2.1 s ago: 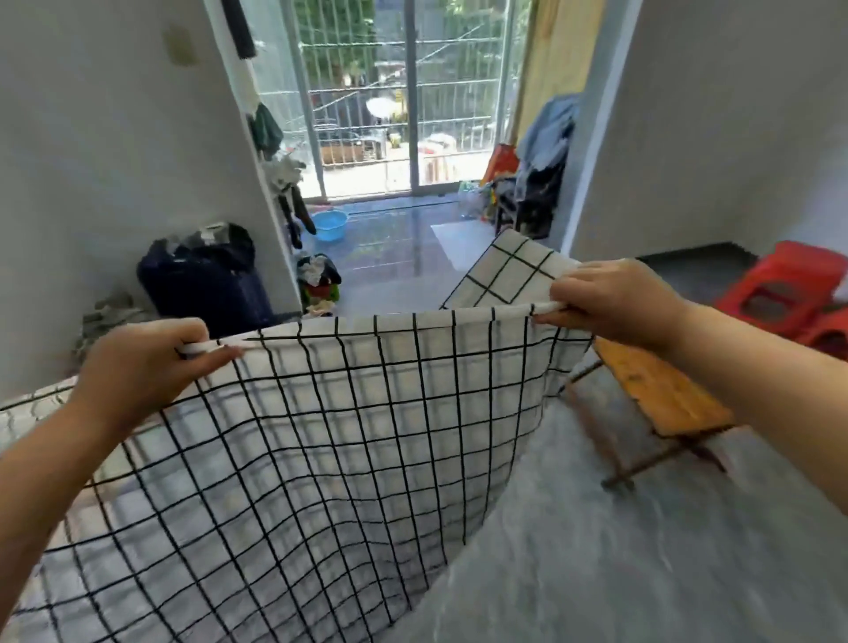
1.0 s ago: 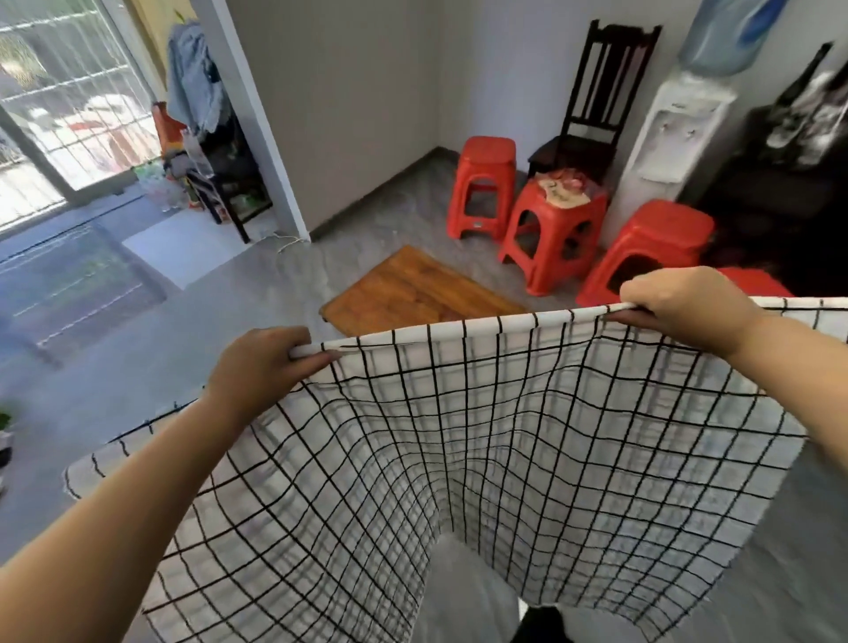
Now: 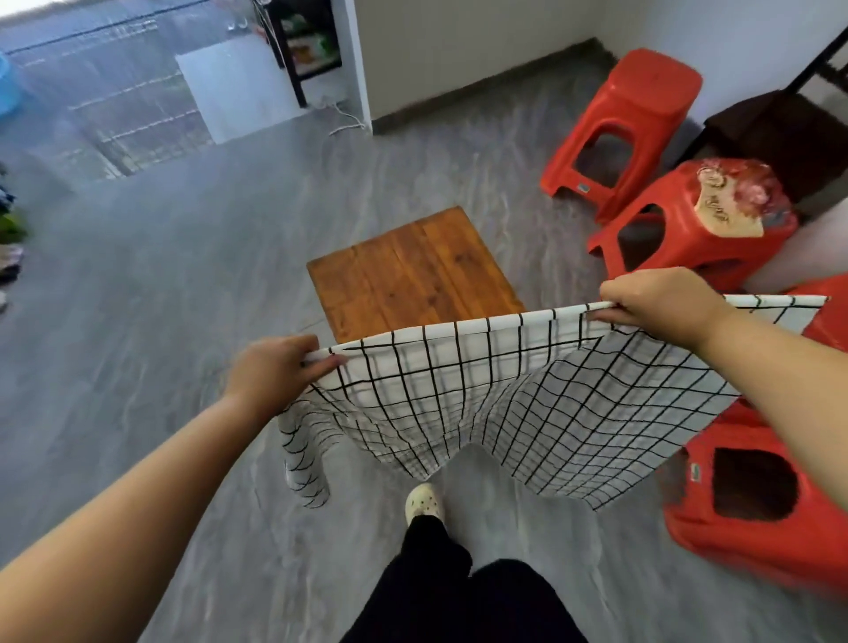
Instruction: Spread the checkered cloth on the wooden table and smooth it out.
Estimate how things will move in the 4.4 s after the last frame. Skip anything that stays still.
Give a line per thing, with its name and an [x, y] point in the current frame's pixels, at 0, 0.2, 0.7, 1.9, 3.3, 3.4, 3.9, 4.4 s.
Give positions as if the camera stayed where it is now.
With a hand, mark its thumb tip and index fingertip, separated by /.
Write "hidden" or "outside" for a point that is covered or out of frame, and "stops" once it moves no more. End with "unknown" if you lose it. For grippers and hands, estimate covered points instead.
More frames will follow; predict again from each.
white checkered cloth: [484, 391] [470, 331] [461, 292] [438, 320] [416, 285] stops
left hand: [343, 357]/[302, 367] [355, 317]/[319, 326] [368, 276]/[342, 280] [370, 288]/[357, 278] [363, 236]/[353, 236] [363, 237]/[351, 238] [357, 232]/[341, 223] [375, 238]/[364, 236]
right hand: [589, 312]/[626, 308] [570, 258]/[600, 250] [508, 226]/[528, 215] [453, 252]/[467, 246] [443, 205]/[444, 204] [442, 204]/[443, 204] [435, 196]/[435, 194] [425, 231]/[425, 218]

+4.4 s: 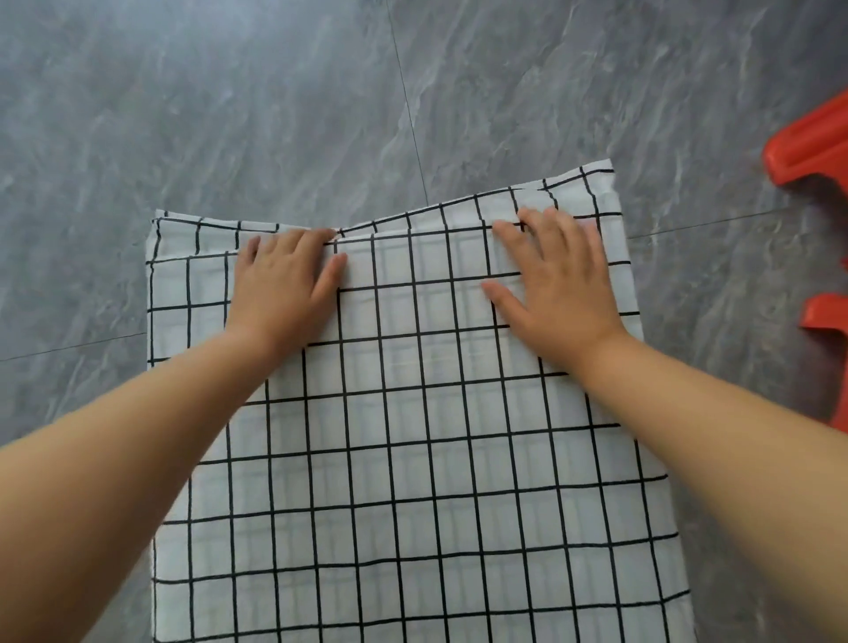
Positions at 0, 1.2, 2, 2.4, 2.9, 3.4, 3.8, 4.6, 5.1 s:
white checkered cloth: [411, 431] [432, 443] [453, 440] [465, 458] [448, 482] [429, 540] [385, 502] [281, 469] [278, 479]
left hand: [341, 255]/[328, 227] [529, 265]/[524, 215] [528, 264]/[502, 215] [576, 300]/[596, 236] [601, 417]/[599, 343] [334, 458]/[311, 368] [170, 368]/[118, 311] [181, 374]/[153, 321] [179, 376]/[157, 324]
right hand: [489, 276]/[503, 224] [587, 228]/[589, 210] [605, 213]/[595, 265] [633, 333]/[631, 304] [618, 391]/[618, 357] [432, 442]/[433, 375] [222, 387]/[207, 332] [142, 265]/[167, 264] [163, 243]/[194, 280]

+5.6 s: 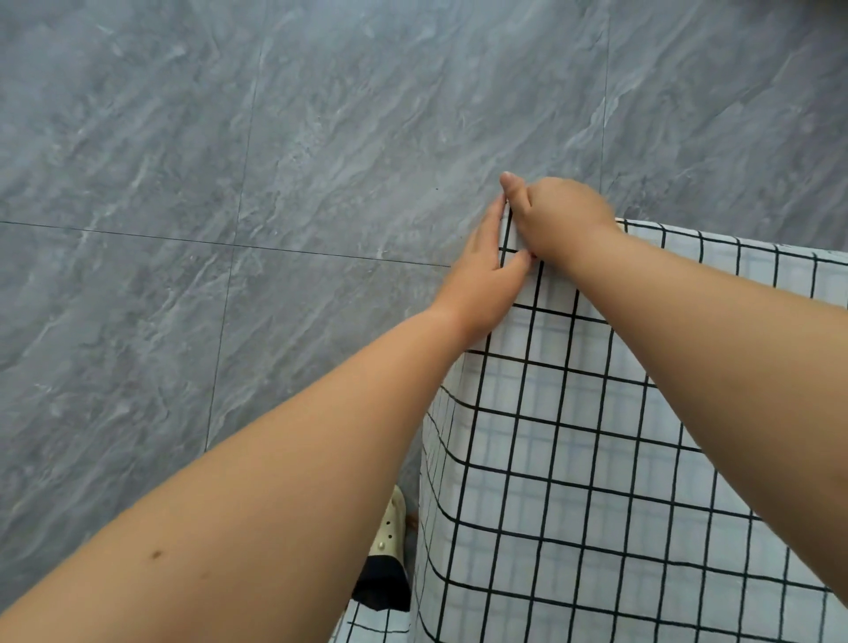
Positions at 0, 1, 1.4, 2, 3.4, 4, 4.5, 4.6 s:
white checkered cloth: [629, 457] [618, 455] [640, 470] [662, 535] [621, 532] [647, 489] [642, 487] outside
left hand: [531, 248]/[498, 192] [525, 256]/[491, 215] [508, 339]/[458, 270] outside outside outside outside outside
right hand: [507, 171]/[530, 221] [498, 183]/[537, 236] [563, 380]/[578, 321] outside outside outside outside outside

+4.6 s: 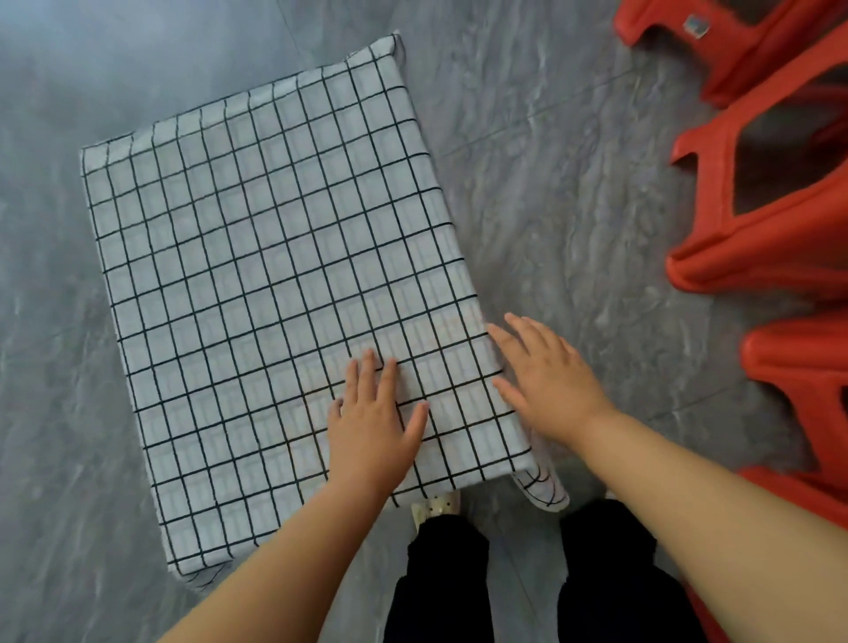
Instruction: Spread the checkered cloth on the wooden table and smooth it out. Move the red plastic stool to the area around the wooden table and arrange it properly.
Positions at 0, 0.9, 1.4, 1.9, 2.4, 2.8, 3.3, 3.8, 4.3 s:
red stool with floral seat: [766, 206] [766, 206] [766, 206] outside outside outside outside outside outside
left hand: [424, 397]/[390, 350] outside outside outside outside outside outside outside outside/[132, 45]
right hand: [490, 370]/[491, 314] outside outside outside outside outside outside outside outside

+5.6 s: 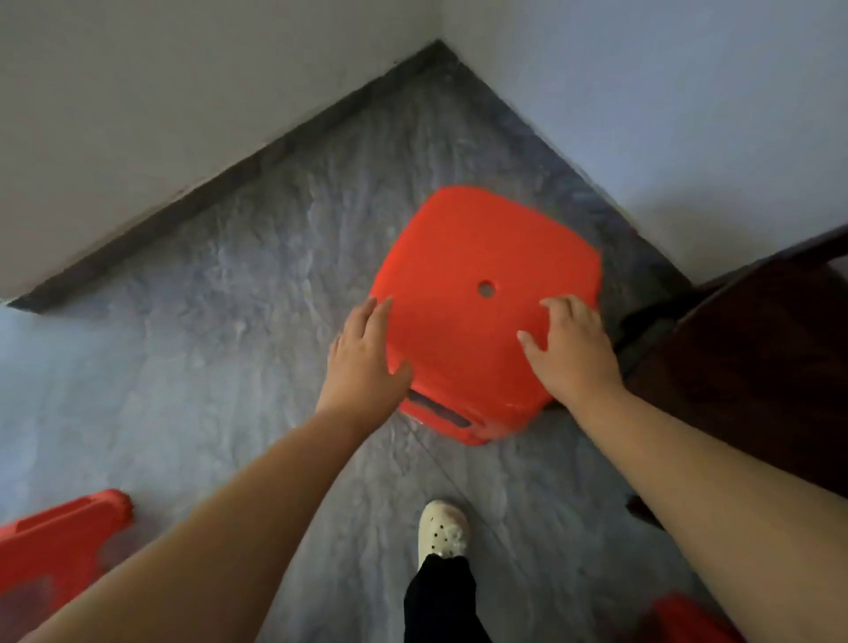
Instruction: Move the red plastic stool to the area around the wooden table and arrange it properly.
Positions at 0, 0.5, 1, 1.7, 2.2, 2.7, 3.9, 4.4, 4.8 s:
plain red plastic stool: [485, 294] [453, 303] [413, 341] [314, 478] [324, 634] [299, 588] stops
plain red plastic stool: [682, 620] [682, 620] [682, 620] [682, 620] [682, 620] [682, 620] outside outside outside
left hand: [407, 356]/[385, 293] [440, 305]/[385, 252] [352, 381]/[290, 358] outside outside outside outside outside outside
right hand: [521, 332]/[543, 302] [540, 338]/[590, 306] [445, 371]/[499, 341] outside/[396, 568] outside outside outside outside outside

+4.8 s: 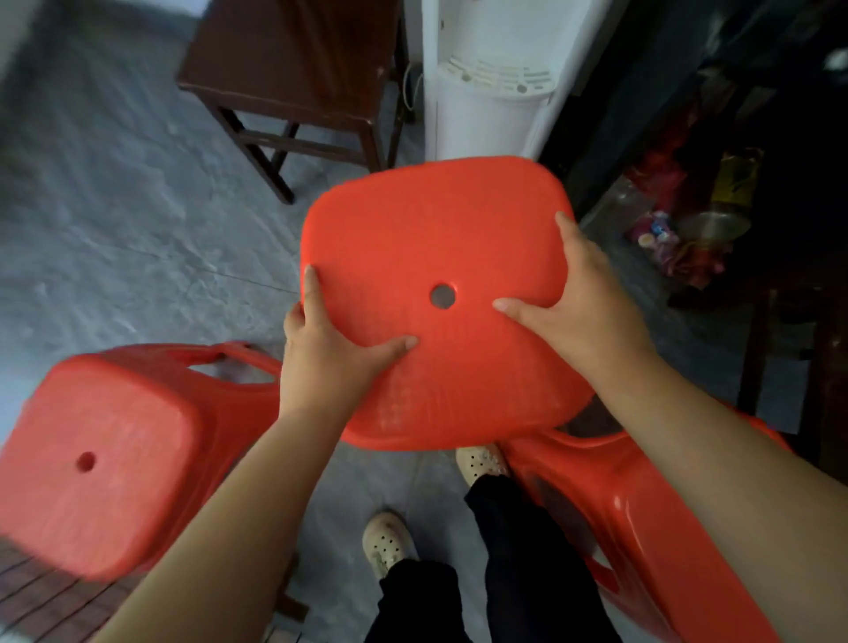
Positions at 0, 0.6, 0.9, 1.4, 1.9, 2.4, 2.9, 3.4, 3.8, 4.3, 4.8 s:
plain red plastic stool: [443, 298] hidden hidden hidden hidden hidden outside outside outside hidden hidden

